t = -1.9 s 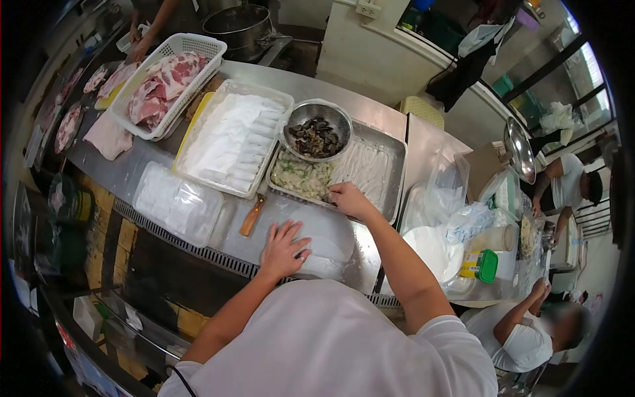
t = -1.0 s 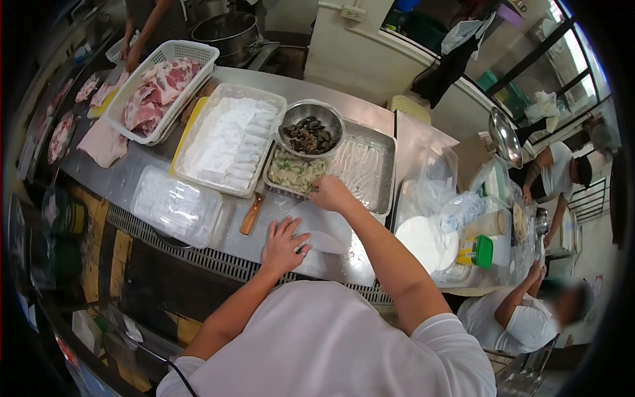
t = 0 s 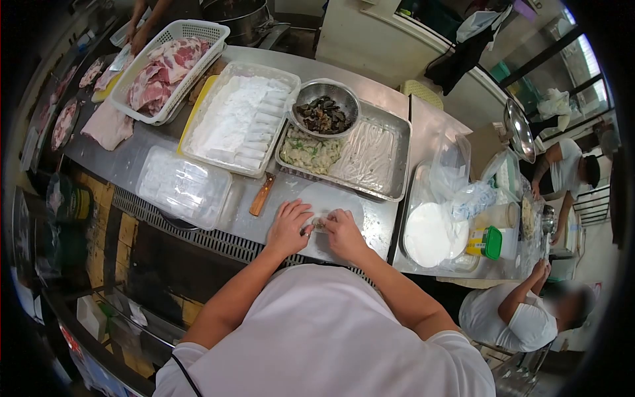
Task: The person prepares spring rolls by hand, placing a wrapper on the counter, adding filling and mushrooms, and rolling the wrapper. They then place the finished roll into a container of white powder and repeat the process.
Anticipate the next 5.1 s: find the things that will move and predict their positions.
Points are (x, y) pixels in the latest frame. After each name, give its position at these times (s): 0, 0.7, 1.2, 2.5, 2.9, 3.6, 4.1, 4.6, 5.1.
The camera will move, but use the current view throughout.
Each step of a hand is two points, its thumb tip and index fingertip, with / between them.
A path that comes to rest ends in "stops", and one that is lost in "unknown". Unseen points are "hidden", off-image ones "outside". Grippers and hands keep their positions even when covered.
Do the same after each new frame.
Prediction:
left hand: (309, 228)/(311, 215) (307, 229)/(307, 218) (305, 228)/(309, 218) (306, 228)/(308, 219) (306, 228)/(308, 219) (300, 212)/(296, 206) (305, 235)/(299, 236) (323, 237)/(324, 231) (316, 238)/(325, 215)
right hand: (326, 232)/(322, 224) (345, 222)/(345, 219) (348, 109)/(350, 110) (332, 229)/(334, 216) (329, 228)/(330, 223) (351, 222)/(360, 220) (342, 235)/(345, 239) (333, 237)/(337, 237) (330, 240)/(329, 233)

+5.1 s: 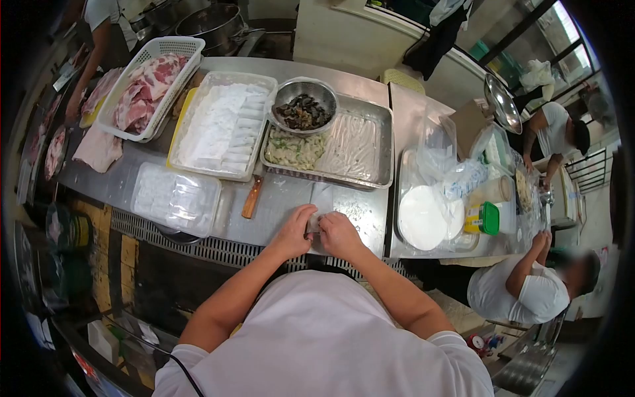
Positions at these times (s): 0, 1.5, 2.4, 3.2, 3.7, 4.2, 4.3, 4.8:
round white spring roll wrapper: (319, 212) (318, 227) (325, 223) (323, 223) (323, 223) (320, 221) (322, 218) (322, 210)
left hand: (309, 234)/(315, 210) (317, 232)/(318, 223) (317, 233)/(323, 218) (317, 232)/(322, 219) (317, 232)/(322, 220) (318, 228)/(322, 216) (318, 225)/(322, 213) (319, 214)/(321, 203)
right hand: (324, 234)/(321, 227) (325, 239)/(326, 229) (354, 166)/(355, 143) (351, 179)/(332, 172) (344, 220)/(325, 207) (325, 233)/(323, 220) (325, 229)/(325, 218) (326, 217)/(328, 205)

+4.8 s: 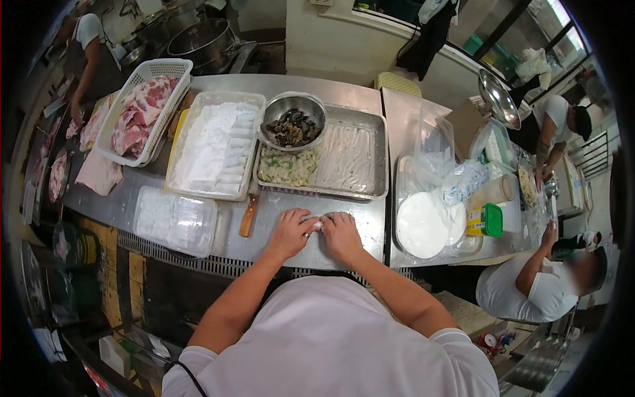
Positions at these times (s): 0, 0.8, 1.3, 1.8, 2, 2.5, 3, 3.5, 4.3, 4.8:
round white spring roll wrapper: (317, 225) (263, 185) (203, 174) (203, 184) stops
steel bowl of mushrooms: (293, 122) (293, 122) (293, 122) (293, 122) (293, 122) (305, 109) (370, 123) (357, 143) stops
left hand: (314, 229)/(316, 219) (291, 238)/(285, 223) (289, 237)/(282, 223) (291, 238)/(285, 223) (293, 238)/(286, 222) (293, 238)/(286, 223) (293, 238)/(287, 224) (293, 238)/(287, 224) (306, 247)/(304, 231) (305, 246)/(302, 230)
right hand: (322, 232)/(323, 219) (266, 194)/(265, 178) (202, 173)/(200, 168) (275, 126)/(283, 113) (322, 128)/(330, 135) (335, 117)/(337, 120) (395, 141)/(396, 143) (389, 158)/(392, 160) (411, 250)/(411, 247) (406, 251)/(409, 244)

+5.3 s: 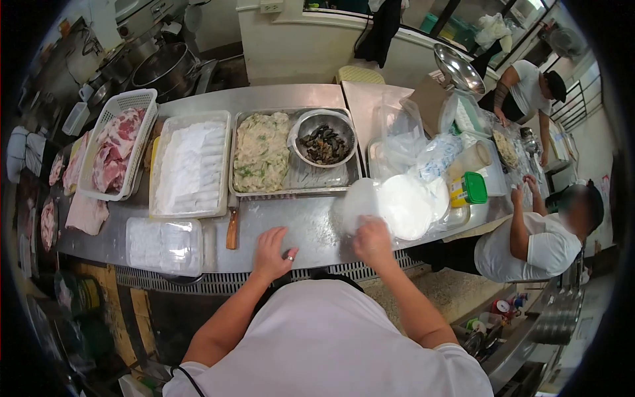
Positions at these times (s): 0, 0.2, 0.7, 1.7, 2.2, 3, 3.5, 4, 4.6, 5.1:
round white spring roll wrapper: (361, 206) (318, 219) (290, 223) (284, 222) stops
portion of meat and herb filling: hidden hidden hidden hidden (268, 187) (283, 236) (286, 239) stops
left hand: (293, 250)/(287, 231) (295, 252)/(302, 232) (277, 252)/(275, 246) (280, 249)/(279, 242) (280, 248)/(275, 245) (274, 250)/(269, 242) stops
right hand: (359, 238)/(359, 232) (312, 254)/(310, 246) (313, 246)/(316, 243) (268, 190)/(272, 182) (270, 194)/(270, 189) (283, 238)/(280, 239) (294, 240)/(294, 236) (284, 198)/(285, 196) (280, 192)/(278, 190) (288, 194)/(287, 186)

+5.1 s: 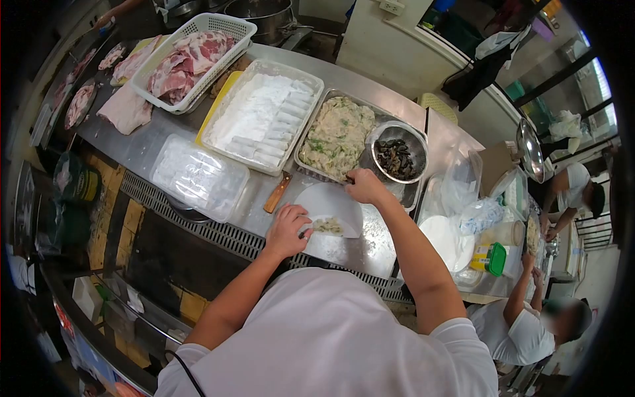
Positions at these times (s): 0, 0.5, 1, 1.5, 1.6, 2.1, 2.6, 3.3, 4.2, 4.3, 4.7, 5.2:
small pinch of filling: (348, 179) (345, 185) (328, 224) hidden hidden hidden hidden hidden hidden hidden hidden hidden
dark mushroom piece: hidden hidden hidden hidden hidden hidden (393, 150) (329, 224) (333, 232) (332, 231) (331, 230) hidden
left hand: (308, 232)/(308, 223) (308, 231)/(308, 223) (308, 231)/(308, 223) (304, 228)/(311, 215) (305, 228)/(311, 214) (305, 227)/(311, 213) (305, 227)/(311, 214) (304, 227)/(311, 214) (307, 218)/(299, 213) (304, 219)/(296, 217) (314, 238)/(308, 238) (322, 242)/(327, 229)
right hand: (348, 187)/(349, 179) (348, 197)/(342, 190) (335, 228)/(329, 225) (386, 186)/(384, 177) (407, 169)/(406, 161) (403, 150)/(402, 142) (392, 153)/(395, 147) (336, 228)/(336, 227) (349, 227)/(352, 228) (347, 232)/(349, 235) (344, 238)/(347, 239) (333, 237)/(333, 230)

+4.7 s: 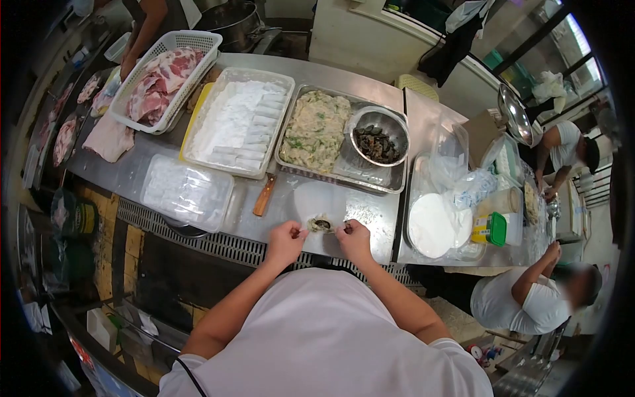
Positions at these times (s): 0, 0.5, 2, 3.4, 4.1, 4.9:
round white spring roll wrapper: (320, 208) (320, 205) (323, 223) stops
left hand: (307, 234)/(300, 235) (315, 238)/(318, 224) (318, 242)/(321, 235) (319, 229)/(324, 216) stops
right hand: (337, 230)/(340, 231) (325, 230)/(323, 223) (326, 245)/(325, 238) (328, 228)/(329, 217) (362, 196)/(367, 188) (346, 219)/(327, 202)

